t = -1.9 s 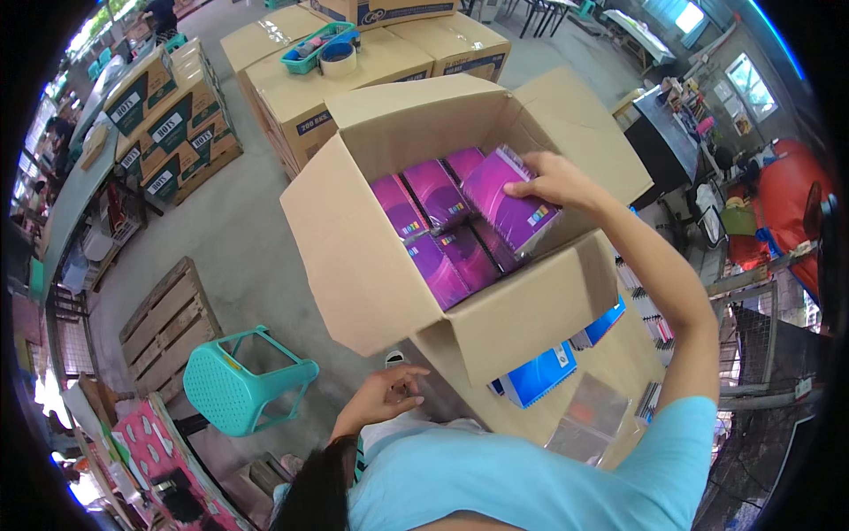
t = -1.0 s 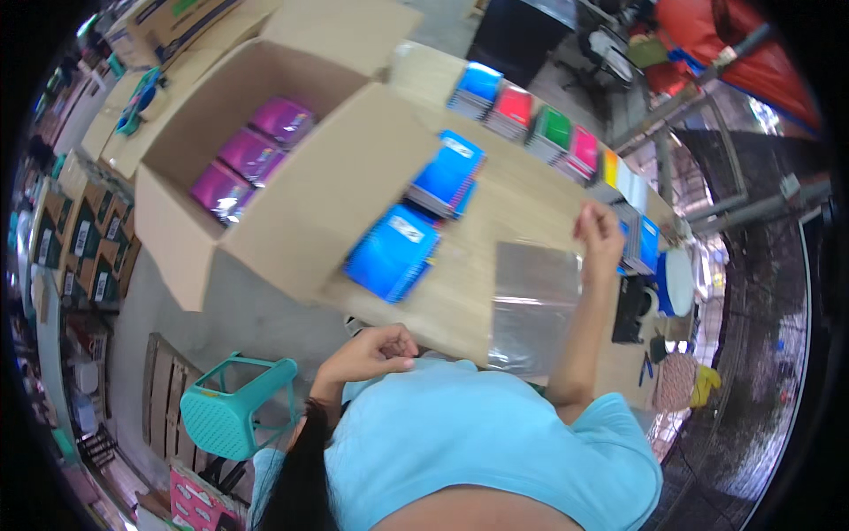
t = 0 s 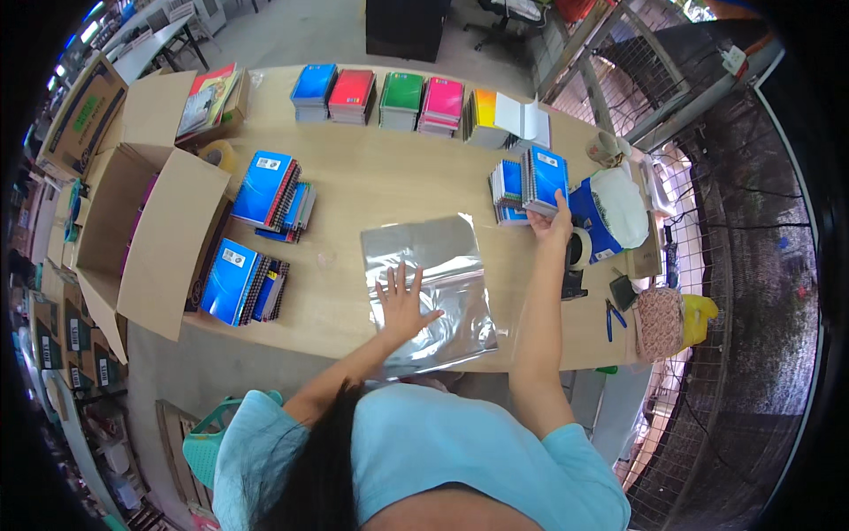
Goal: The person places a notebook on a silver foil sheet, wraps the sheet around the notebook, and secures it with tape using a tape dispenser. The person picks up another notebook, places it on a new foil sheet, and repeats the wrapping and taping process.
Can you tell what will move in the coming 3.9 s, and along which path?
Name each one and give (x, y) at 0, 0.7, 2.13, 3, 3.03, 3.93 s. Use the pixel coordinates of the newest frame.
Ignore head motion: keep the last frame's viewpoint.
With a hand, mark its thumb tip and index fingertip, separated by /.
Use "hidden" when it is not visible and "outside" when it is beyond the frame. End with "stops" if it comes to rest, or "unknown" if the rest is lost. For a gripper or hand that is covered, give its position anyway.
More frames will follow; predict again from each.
small spiral notebook stack with blue and purple covers: (545, 179) (440, 269) (424, 280) (428, 281) stops
shiny clear wrapping sheet: (428, 293) (424, 290) (424, 290) (426, 285) (426, 285) (431, 276)
left hand: (437, 313)/(418, 268) (442, 301)/(423, 248) (389, 324)/(378, 282) (400, 313)/(400, 308) (398, 307)/(398, 303) (444, 331)/(456, 296)
right hand: (558, 191)/(549, 201) (445, 270)/(456, 252) (432, 271)/(444, 249) (472, 316)/(474, 311) (473, 311)/(474, 306) (427, 240)/(439, 247)

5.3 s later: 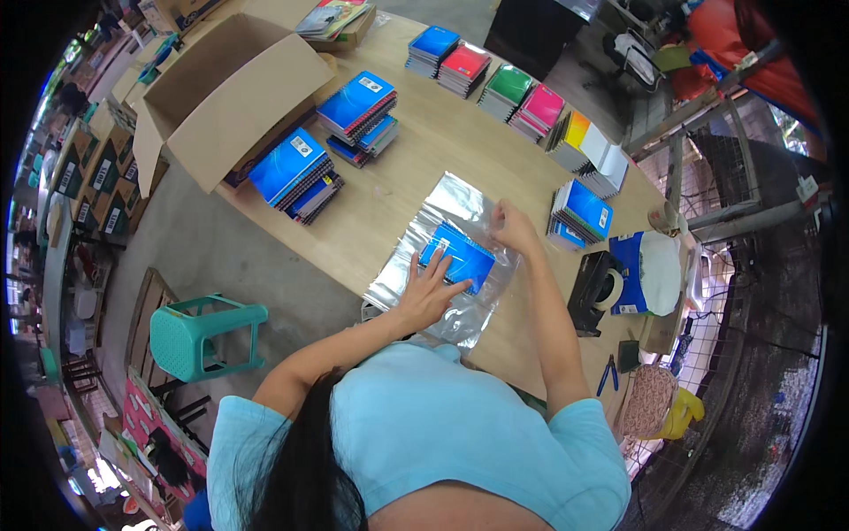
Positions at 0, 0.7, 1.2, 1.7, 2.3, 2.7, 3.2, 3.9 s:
left hand: (447, 304)/(470, 282) (453, 290)/(464, 274) (458, 282)/(459, 254) (437, 274)/(458, 257) (441, 272)/(462, 257) (439, 272)/(459, 255) (440, 273)/(459, 254) (413, 266)/(410, 232)
right hand: (496, 229)/(497, 223) (468, 256)/(461, 250) (462, 263)/(461, 258) (452, 282)/(459, 259) (507, 313)/(503, 301) (597, 323)/(595, 324) (515, 297)/(525, 287) (482, 283)/(522, 242)

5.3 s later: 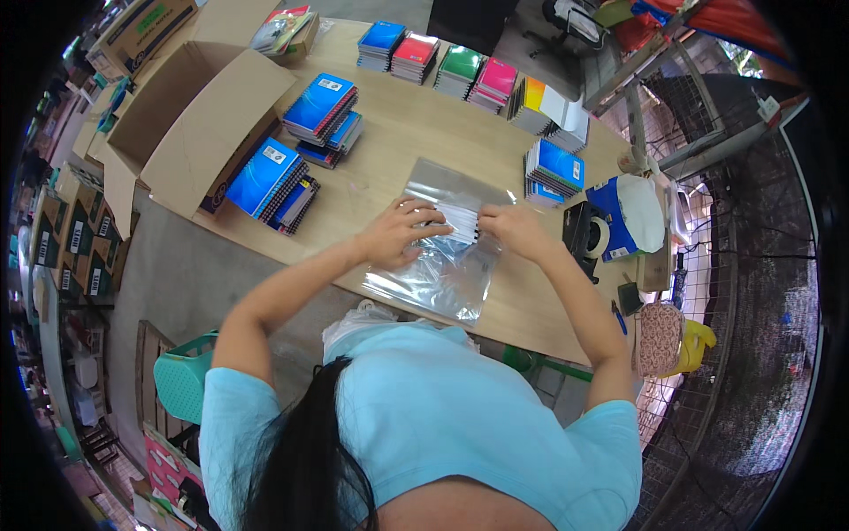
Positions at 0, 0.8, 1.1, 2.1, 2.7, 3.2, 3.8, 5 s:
small spiral notebook stack with blue and purple covers: (451, 227) (455, 231) (457, 226) (458, 232) (453, 233) (452, 234) (460, 242) (455, 250)
shiny clear wrapping sheet: (451, 230) (455, 232) (457, 227) (458, 233) (453, 233) (451, 235) (459, 242) (455, 250)
left hand: (415, 251)/(452, 228) (428, 274)/(469, 245) (454, 252)/(468, 220) (458, 234)/(447, 214) (446, 241)/(450, 234) (447, 242)/(450, 236) (454, 246)/(454, 243) (424, 248)/(454, 232)
right hand: (488, 235)/(482, 226) (455, 228)/(484, 178) (455, 232)/(485, 176) (460, 241)/(488, 195) (475, 244)/(472, 240) (587, 283)/(584, 284) (466, 246)/(513, 234) (492, 271)/(500, 228)

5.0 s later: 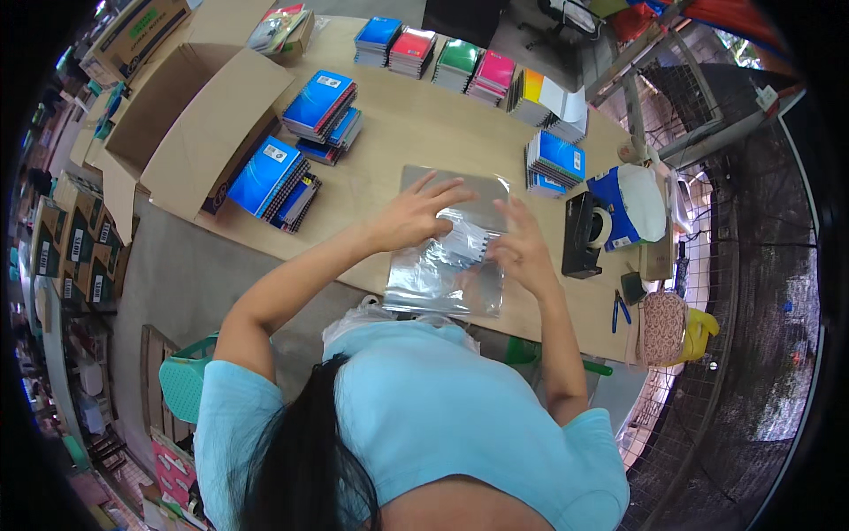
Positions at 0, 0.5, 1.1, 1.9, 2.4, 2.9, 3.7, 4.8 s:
left hand: (429, 242)/(459, 226) (449, 265)/(445, 220) (425, 273)/(454, 252) (415, 269)/(459, 256) (409, 279)/(456, 262) (442, 268)/(448, 241) (450, 252)/(443, 225) (451, 246)/(448, 243)
right hand: (497, 264)/(505, 221) (442, 263)/(466, 223) (494, 247)/(486, 244) (493, 260)/(480, 248) (452, 240)/(448, 232) (449, 243)/(464, 192) (461, 246)/(459, 241) (559, 280)/(557, 281)

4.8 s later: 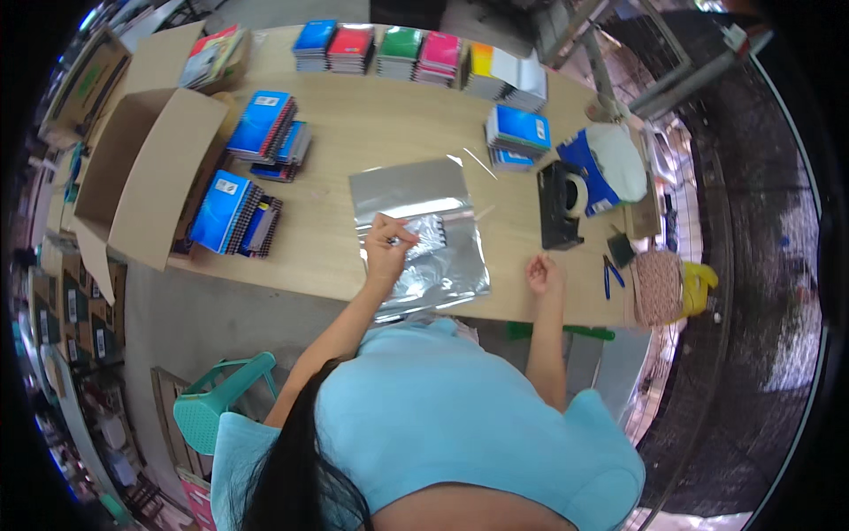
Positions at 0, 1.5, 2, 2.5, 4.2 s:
small spiral notebook stack with blue and purple covers: (418, 238) (392, 138) (148, 140) (170, 152) hidden
small spiral notebook stack with blue cover: (519, 129) (519, 129) hidden hidden (452, 193)
shiny clear wrapping sheet: (418, 238) (392, 138) (148, 140) (170, 152) hidden
shiny clear wrapping sheet: (421, 243) (421, 243) (421, 243) (421, 243) (412, 203)
left hand: (416, 241)/(412, 240) (311, 258)/(268, 215) (216, 311)/(214, 284) (211, 303)/(212, 283) (419, 244)/(403, 164)
right hand: (539, 251)/(537, 252) (435, 140)/(405, 128) (155, 136)/(168, 115) (152, 147)/(158, 129) (446, 223)/(473, 178)

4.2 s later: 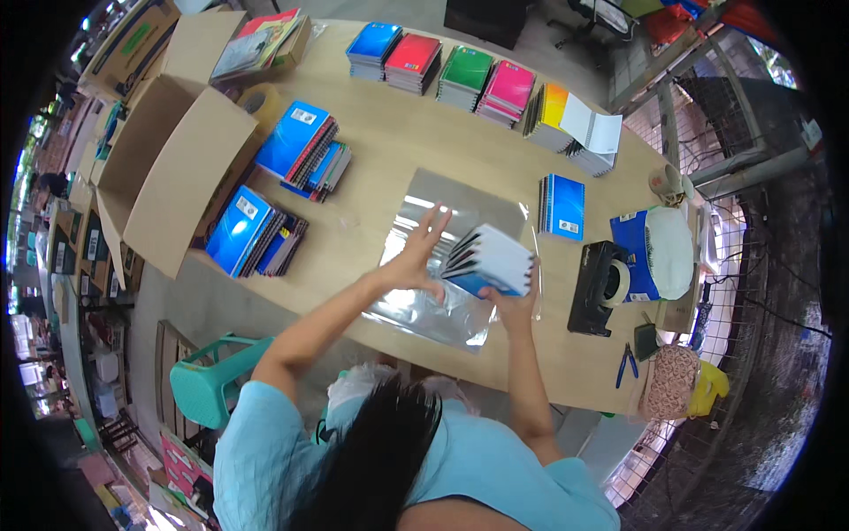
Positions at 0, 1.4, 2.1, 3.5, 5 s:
small spiral notebook stack with blue cover: (490, 262) (453, 250) stops
left hand: (442, 305)/(445, 215) (400, 277)/(401, 207) (410, 298)/(409, 292) (447, 314)/(467, 279) (451, 301)/(463, 264)
right hand: (475, 292)/(517, 249) (430, 245)/(451, 224) (434, 325)/(446, 318) (450, 209)/(466, 233) (464, 225)/(463, 212)

